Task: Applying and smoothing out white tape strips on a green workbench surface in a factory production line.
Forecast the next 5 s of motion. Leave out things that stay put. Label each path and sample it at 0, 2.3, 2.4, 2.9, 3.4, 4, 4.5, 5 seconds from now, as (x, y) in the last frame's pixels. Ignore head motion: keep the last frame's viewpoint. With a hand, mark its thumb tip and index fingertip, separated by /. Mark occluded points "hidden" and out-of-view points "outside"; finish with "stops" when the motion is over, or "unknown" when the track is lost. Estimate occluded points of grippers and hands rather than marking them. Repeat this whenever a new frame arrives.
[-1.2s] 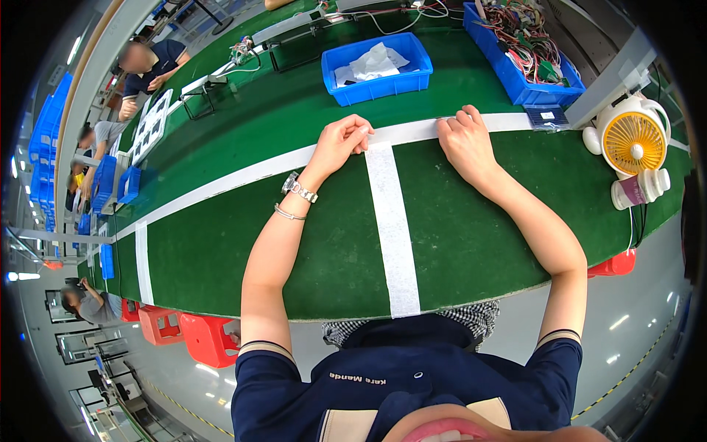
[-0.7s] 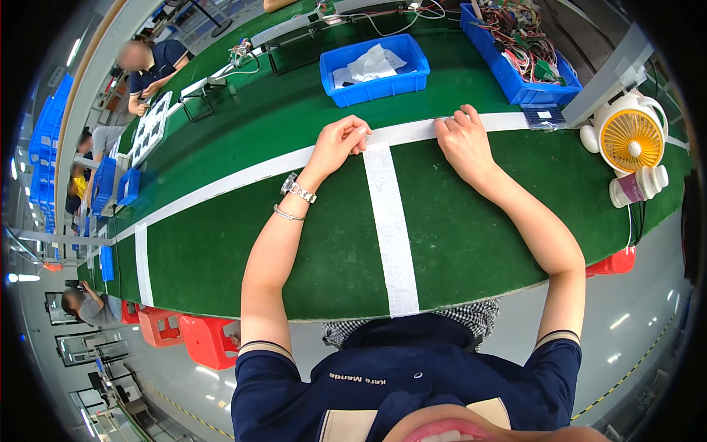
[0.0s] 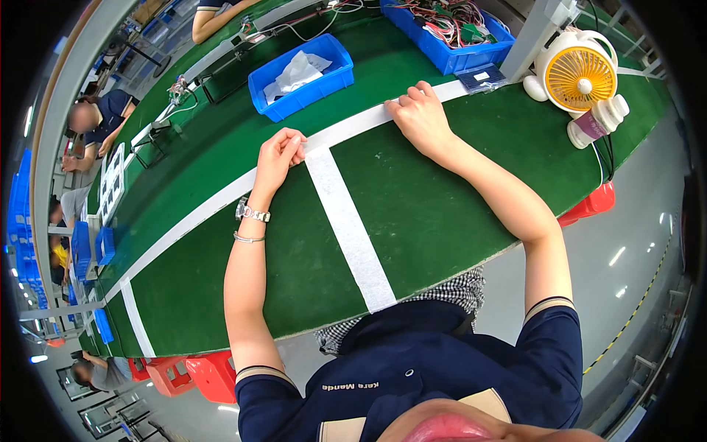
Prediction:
small pale-handled tool with dark tip: (391, 102) (431, 93) (428, 91) (425, 93) (429, 88) (435, 83) (442, 79) (427, 91)
right hand: (402, 112)/(400, 110) (436, 88)/(433, 90) (435, 88)/(433, 87) (431, 94)/(433, 93) (437, 84)/(440, 83) (426, 82)/(433, 82) (436, 75)/(448, 78) (421, 90)/(434, 89)

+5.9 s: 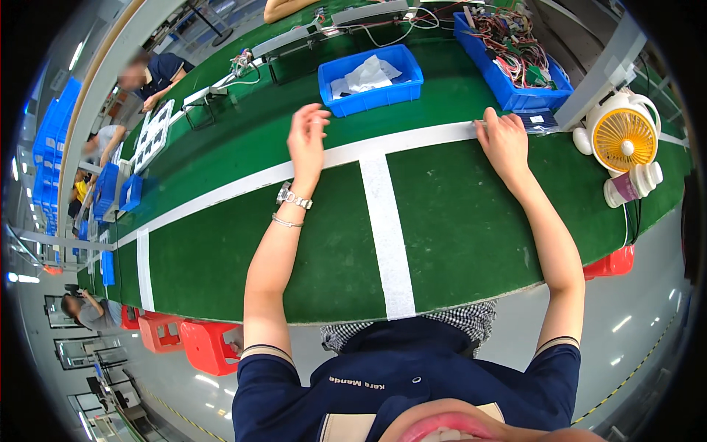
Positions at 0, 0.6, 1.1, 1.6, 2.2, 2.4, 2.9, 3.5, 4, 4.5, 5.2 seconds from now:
small pale-handled tool with dark tip: (482, 122) (481, 121) (480, 123) (478, 122) (469, 123) (466, 123) (458, 123) (463, 117) (464, 120) (472, 116) (476, 118)
left hand: (318, 116)/(318, 106) (216, 143)/(194, 158) (260, 122)/(245, 107) (290, 125)/(293, 131) (273, 124)/(273, 132) (273, 123)/(268, 126) (282, 123)/(271, 134) (283, 123)/(274, 138) (289, 135)/(284, 139) (290, 88)/(283, 85) unknown
right hand: (480, 122)/(490, 122) (478, 121)/(490, 123) (477, 122)/(489, 124) (475, 121)/(486, 122) (470, 126)/(473, 124) (465, 124)/(470, 121) (457, 123)/(464, 119) (454, 115)/(463, 117) (456, 119)/(464, 120) (463, 113)/(469, 113) (467, 114)/(472, 115)

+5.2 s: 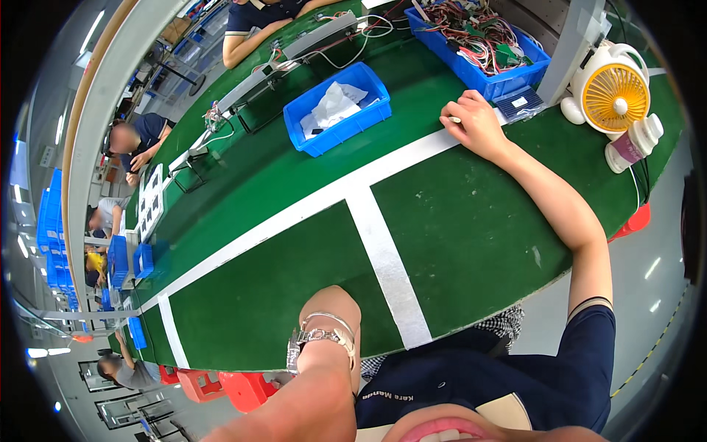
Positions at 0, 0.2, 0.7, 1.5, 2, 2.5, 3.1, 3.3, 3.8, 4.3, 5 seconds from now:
small pale-handled tool with dark tip: (455, 119) (457, 120) (454, 121) (456, 120) (461, 119) (464, 120) (464, 125) (459, 130) (460, 129) (456, 135) (450, 137)
right hand: (445, 118)/(450, 117) (445, 118)/(451, 117) (444, 120)/(450, 120) (445, 119)/(451, 117) (449, 118)/(453, 116) (452, 120)/(461, 120) (452, 125)/(461, 125) (449, 129)/(456, 129) (446, 127)/(460, 127) (450, 135)/(466, 135) (449, 139)/(458, 130)

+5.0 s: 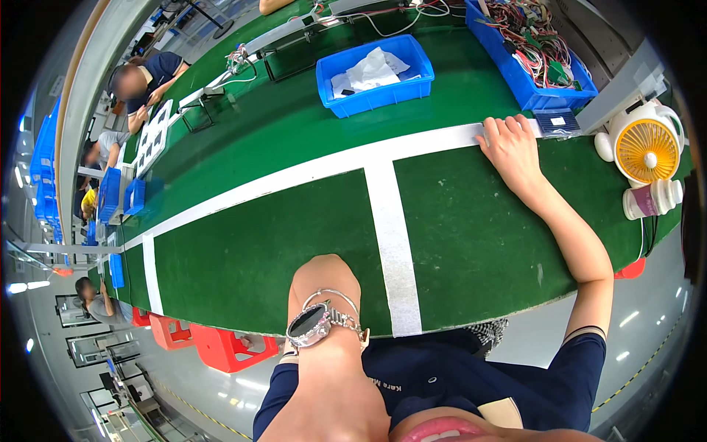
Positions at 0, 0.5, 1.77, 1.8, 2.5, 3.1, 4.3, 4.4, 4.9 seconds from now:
small pale-handled tool with dark tip: (483, 134) (483, 130) (487, 128) (487, 128) (488, 128) (489, 127) hidden hidden (502, 126)
right hand: (482, 135)/(493, 129) (481, 136)/(492, 133) (485, 135)/(489, 133) (485, 136)/(489, 133) (492, 142)/(487, 128) (496, 136)/(492, 117) (498, 125)/(501, 119) (499, 127)/(504, 123) (497, 125)/(515, 137)

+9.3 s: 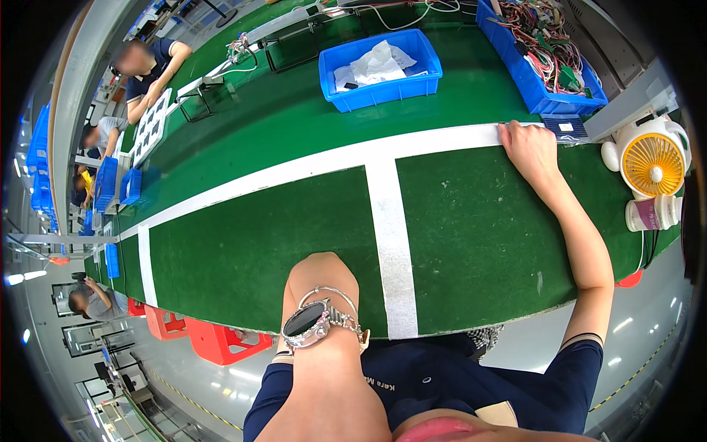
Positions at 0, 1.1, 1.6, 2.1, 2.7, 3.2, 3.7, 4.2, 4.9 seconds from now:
small pale-handled tool with dark tip: (506, 125) (504, 125) (503, 124) (504, 124) (507, 125) (500, 129) (487, 132) (488, 133) (496, 132)
right hand: (501, 125)/(517, 138) (500, 125)/(517, 138) (499, 124)/(516, 138) (500, 125)/(517, 137) (502, 127)/(518, 139) (498, 134)/(512, 138) (487, 140)/(501, 136) (488, 136)/(503, 139) (498, 136)/(511, 146)

